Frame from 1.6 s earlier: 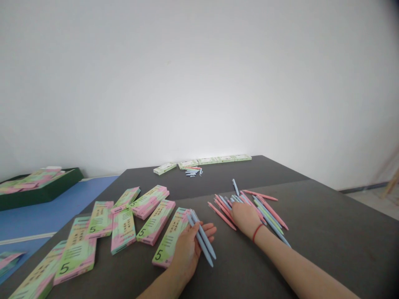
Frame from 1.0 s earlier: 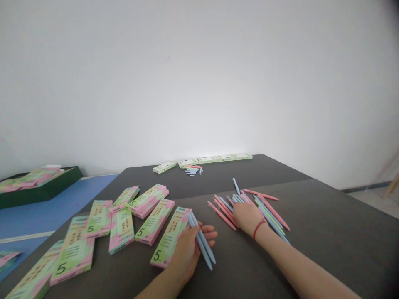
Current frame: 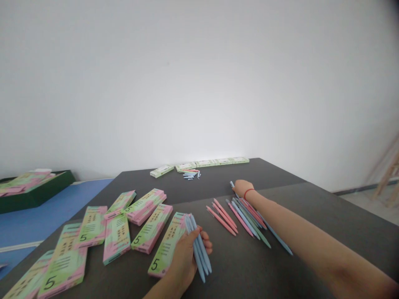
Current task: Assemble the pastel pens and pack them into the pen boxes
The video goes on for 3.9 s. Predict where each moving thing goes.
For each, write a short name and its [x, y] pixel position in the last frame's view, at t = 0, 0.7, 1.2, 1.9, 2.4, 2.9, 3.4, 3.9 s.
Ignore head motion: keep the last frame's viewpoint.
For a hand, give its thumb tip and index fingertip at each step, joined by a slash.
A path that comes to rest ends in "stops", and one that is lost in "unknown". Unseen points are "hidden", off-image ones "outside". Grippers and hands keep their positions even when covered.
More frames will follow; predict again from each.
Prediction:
bunch of light blue pens: [199, 247] [202, 247] [202, 247] [202, 248] [201, 249] [201, 236] [216, 232] [226, 216]
green and pink pen box: [168, 244] [168, 244] [168, 244] [168, 244] [168, 244] [168, 244] [168, 244] [193, 240]
left hand: [201, 229]/[201, 229] [202, 227]/[203, 229] [207, 229]/[209, 225] [203, 230]/[203, 228] [205, 231]/[205, 229] [201, 226]/[201, 219] [209, 222]/[203, 212] [196, 232]/[202, 224]
right hand: [223, 194]/[223, 190] [207, 229]/[213, 238] [203, 246]/[212, 252] [243, 209]/[243, 211] [232, 207]/[234, 210] [204, 237]/[195, 226] [207, 224]/[206, 223] [216, 212]/[214, 208]

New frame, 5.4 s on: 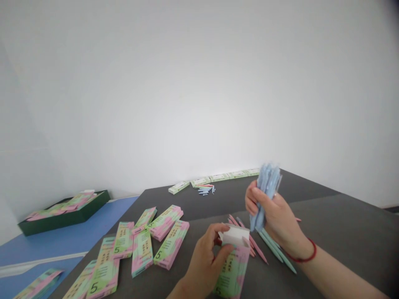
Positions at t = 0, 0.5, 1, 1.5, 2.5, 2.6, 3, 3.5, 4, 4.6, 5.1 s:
bunch of light blue pens: [265, 196] [227, 206] [230, 203] [235, 204] [228, 211] [228, 211] [231, 213] [230, 227] stops
green and pink pen box: [233, 267] [228, 274] [229, 272] [226, 271] [227, 273] [227, 272] [226, 263] [226, 262] [227, 261] [226, 261] [233, 256]
left hand: [227, 246]/[228, 232] [228, 245]/[227, 233] [228, 245]/[226, 231] [228, 244]/[227, 224] [228, 243]/[228, 223] [228, 243]/[227, 222] [226, 242]/[225, 221] [224, 241]/[223, 221] stops
right hand: [247, 191]/[247, 196] [215, 207]/[217, 204] [214, 204]/[218, 198] [224, 200]/[224, 204] [219, 205]/[217, 190] [221, 201]/[218, 190] [226, 202]/[221, 200] [225, 208]/[217, 193] [236, 219]/[223, 210] [235, 225]/[239, 225] [236, 222]/[239, 222]

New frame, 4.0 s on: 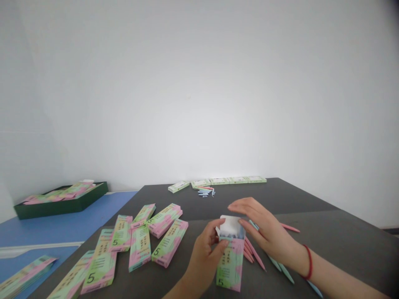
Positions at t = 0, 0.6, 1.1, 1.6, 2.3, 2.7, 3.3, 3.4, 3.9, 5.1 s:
green and pink pen box: [230, 262] [229, 262] [237, 258] [232, 262] stops
left hand: [224, 243]/[225, 225] [224, 242]/[223, 225] [223, 241]/[224, 224] [224, 244]/[227, 227] [224, 243]/[225, 226] [225, 243]/[226, 225] [225, 243]/[224, 225] [225, 242]/[221, 225] [223, 241]/[225, 237] [225, 237]/[231, 236]
right hand: [241, 222]/[228, 212] [238, 229]/[242, 229] [240, 225]/[243, 226] [240, 222]/[240, 225] [223, 210]/[235, 214] [237, 228]/[236, 227] [241, 226]/[239, 231] [242, 224]/[240, 223] [237, 233]/[225, 228] [237, 239]/[229, 234]

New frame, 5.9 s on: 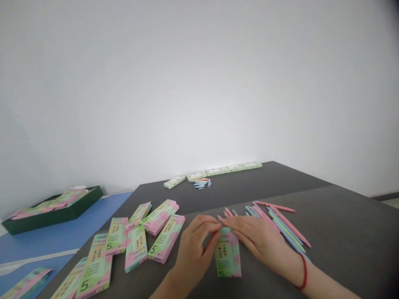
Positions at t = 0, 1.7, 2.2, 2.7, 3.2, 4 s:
green and pink pen box: [228, 252] [168, 233] stops
green and pink pen box: [136, 248] [137, 256] [123, 262] [212, 253] [218, 273] [218, 265]
green and pink pen box: [117, 235] [117, 235] [116, 230] [123, 230] stops
left hand: [219, 234]/[225, 231] [146, 235]/[142, 230] [128, 260]/[123, 237] [212, 277]/[212, 250] [210, 253]/[209, 247] [218, 270]/[214, 242]
right hand: [235, 232]/[221, 224] [225, 257]/[215, 240] [223, 258]/[214, 247] [219, 298]/[211, 232] [217, 246]/[218, 250] [225, 234]/[231, 257]

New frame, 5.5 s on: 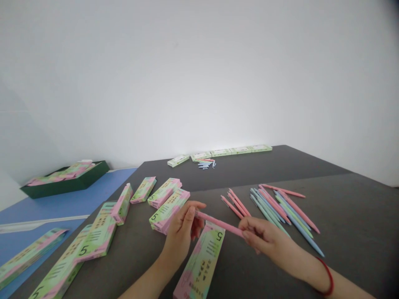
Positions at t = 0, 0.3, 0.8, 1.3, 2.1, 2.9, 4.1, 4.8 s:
pink pen: [220, 223] [230, 229] [227, 233] [215, 226] [208, 231] [251, 198] [253, 207] [234, 217]
left hand: [194, 208]/[203, 210] [205, 218]/[208, 223] [206, 217]/[208, 221] [193, 205]/[203, 206] [209, 217]/[211, 218] [220, 218]/[223, 214] [241, 201]/[253, 200] [229, 220]/[227, 223]
right hand: [241, 233]/[246, 241] [243, 233]/[243, 236] [242, 239]/[238, 240] [233, 236]/[236, 243] [219, 251]/[225, 263] [253, 204]/[256, 214] [260, 218]/[262, 217] [246, 218]/[242, 220]

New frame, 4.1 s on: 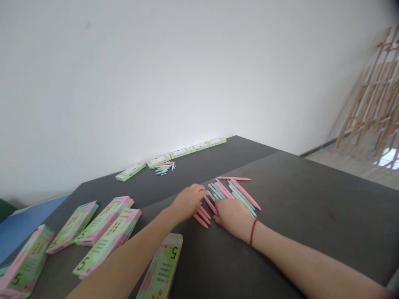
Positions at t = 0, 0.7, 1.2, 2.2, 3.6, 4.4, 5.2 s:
pink pen: [211, 205] [188, 226] [186, 235] [186, 231] [183, 231] [189, 235] [179, 207]
left hand: [199, 202]/[210, 197] [181, 233]/[181, 235] [184, 241]/[180, 250] [180, 238]/[183, 226] [174, 233]/[179, 231] [182, 242]/[183, 244] [167, 214]/[171, 217]
right hand: [217, 214]/[219, 212] [199, 223]/[197, 225] [196, 233]/[198, 236] [192, 232]/[194, 233] [194, 228]/[198, 240] [193, 238]/[195, 242] [183, 209]/[186, 209]

